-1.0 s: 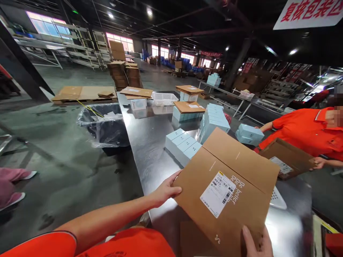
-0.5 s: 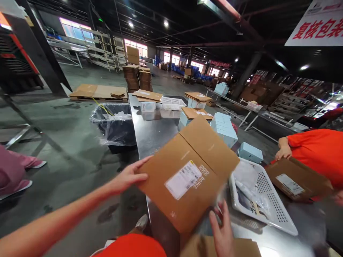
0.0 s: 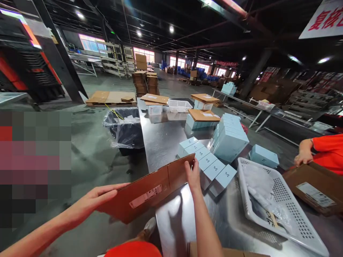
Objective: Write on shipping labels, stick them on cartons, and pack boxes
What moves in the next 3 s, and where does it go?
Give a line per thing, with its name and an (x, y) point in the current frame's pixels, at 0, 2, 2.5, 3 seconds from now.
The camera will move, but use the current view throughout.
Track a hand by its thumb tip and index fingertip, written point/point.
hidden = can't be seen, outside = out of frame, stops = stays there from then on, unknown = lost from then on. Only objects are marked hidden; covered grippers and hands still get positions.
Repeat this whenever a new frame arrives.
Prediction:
brown cardboard carton with shipping label: (147, 191) (171, 186) (167, 191) (156, 217)
left hand: (120, 192)/(131, 185) (169, 169)/(169, 146) (168, 162)/(169, 151) (135, 210)/(141, 198)
right hand: (187, 161)/(192, 156) (200, 185)/(207, 171) unknown

